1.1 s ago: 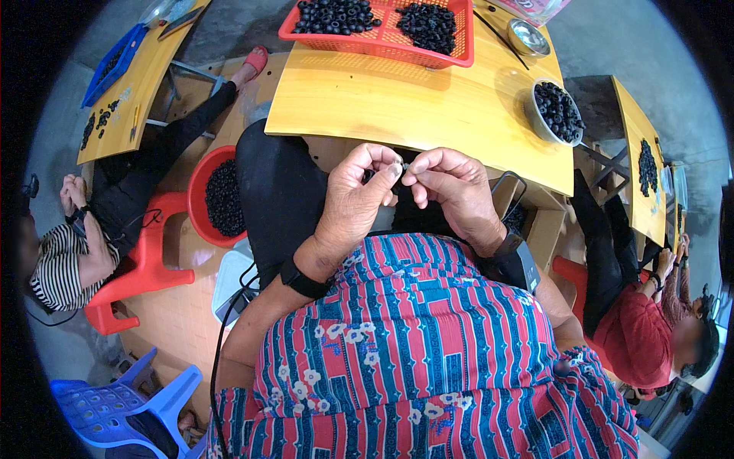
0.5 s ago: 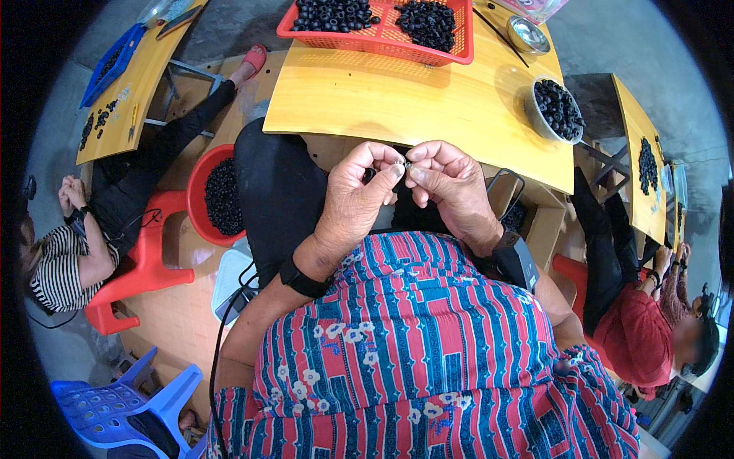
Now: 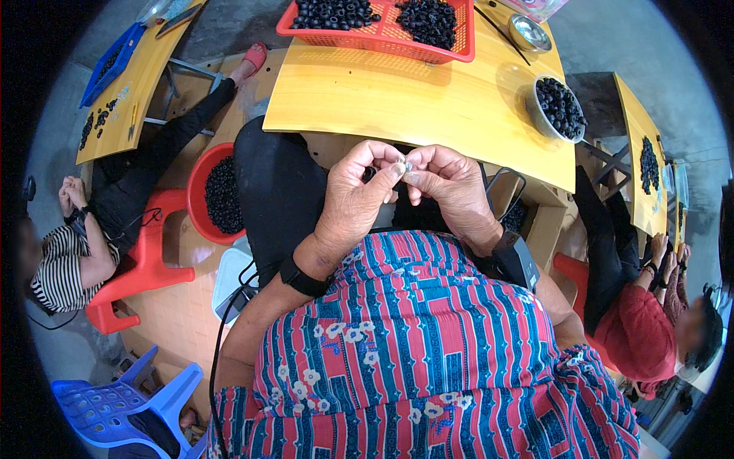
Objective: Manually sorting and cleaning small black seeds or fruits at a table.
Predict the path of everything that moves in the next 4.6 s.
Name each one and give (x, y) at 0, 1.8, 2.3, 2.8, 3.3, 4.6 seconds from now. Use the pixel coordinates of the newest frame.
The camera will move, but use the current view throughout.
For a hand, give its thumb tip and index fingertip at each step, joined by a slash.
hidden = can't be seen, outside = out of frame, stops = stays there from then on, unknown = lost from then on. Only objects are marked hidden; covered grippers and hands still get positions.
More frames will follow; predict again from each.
right hand: (409, 171)/(404, 164) (421, 163)/(410, 181) (414, 162)/(409, 172) (412, 164)/(411, 165) (416, 162)/(419, 153) (418, 164)/(406, 148)

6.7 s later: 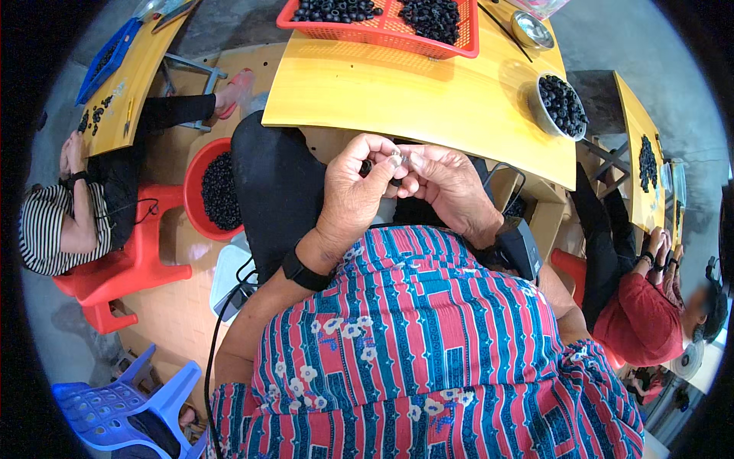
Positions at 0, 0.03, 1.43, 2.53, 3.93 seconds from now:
right hand: (417, 155)/(395, 151) (417, 155)/(395, 152) (413, 156)/(410, 149) (411, 161)/(413, 136) (415, 154)/(410, 152)

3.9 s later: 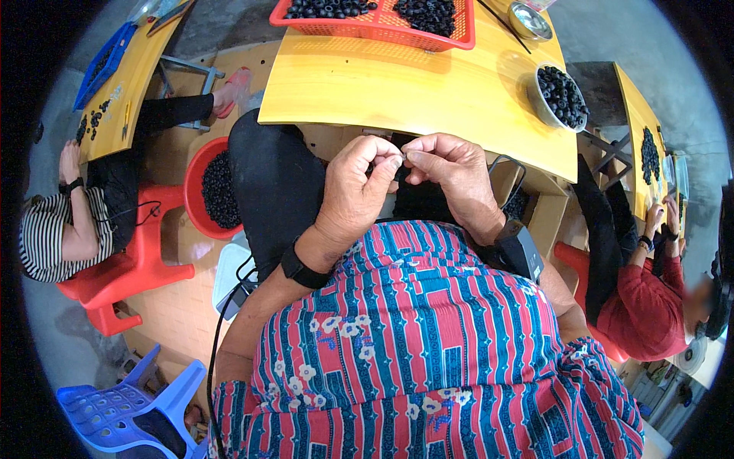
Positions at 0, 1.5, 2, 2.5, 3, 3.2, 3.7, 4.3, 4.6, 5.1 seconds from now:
right hand: (412, 153)/(408, 151) (418, 152)/(407, 167) (417, 158)/(409, 170) (411, 166)/(407, 171) (405, 167)/(407, 166) (405, 168)/(409, 164) (405, 166)/(411, 161) (406, 170)/(411, 165) (409, 163)/(410, 169) (411, 164)/(412, 169)

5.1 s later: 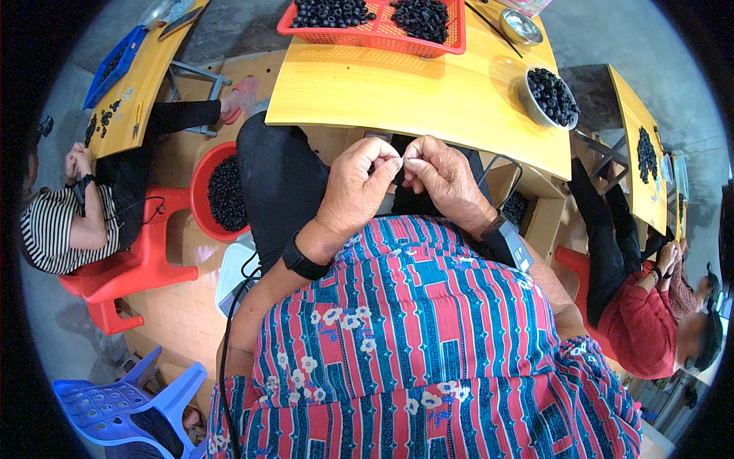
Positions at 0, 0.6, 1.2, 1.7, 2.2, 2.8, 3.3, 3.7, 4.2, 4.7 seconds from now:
left hand: (397, 159)/(393, 163) (391, 154)/(392, 171) (386, 148)/(387, 171) (386, 146)/(388, 175) (389, 149)/(398, 163) (388, 149)/(392, 171) (388, 149)/(395, 167) (388, 149)/(393, 167) (387, 149)/(392, 164) (392, 152)/(396, 169)
right hand: (410, 162)/(410, 166) (409, 170)/(409, 162) (407, 168)/(408, 161) (405, 164)/(407, 163) (408, 162)/(410, 163) (406, 163)/(407, 159) (404, 162)/(397, 153) (401, 164)/(403, 163) (398, 164)/(403, 170) (408, 152)/(404, 175)

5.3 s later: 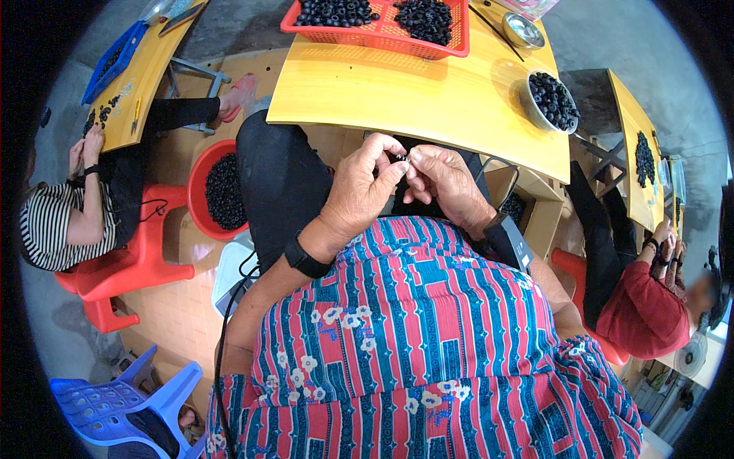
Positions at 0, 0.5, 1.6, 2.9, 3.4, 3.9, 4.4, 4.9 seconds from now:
left hand: (400, 160)/(398, 159) (398, 160)/(397, 166) (392, 160)/(394, 174) (393, 158)/(394, 160) (391, 155)/(389, 164) (390, 154)/(391, 168) (391, 153)/(393, 167) (391, 155)/(393, 159)
right hand: (416, 151)/(412, 177) (416, 150)/(412, 177) (409, 163)/(406, 186) (415, 151)/(411, 177) (406, 162)/(410, 166) (413, 155)/(406, 173) stops

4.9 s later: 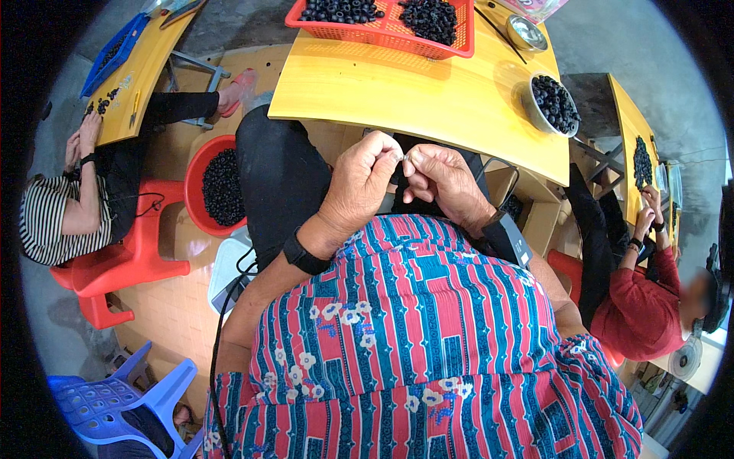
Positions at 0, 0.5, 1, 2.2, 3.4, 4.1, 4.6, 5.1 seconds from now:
right hand: (415, 152)/(410, 175) (415, 153)/(411, 177) (418, 154)/(415, 177) (417, 156)/(413, 178) (415, 154)/(403, 166) (418, 151)/(409, 165) (414, 154)/(407, 164) (418, 154)/(412, 151)

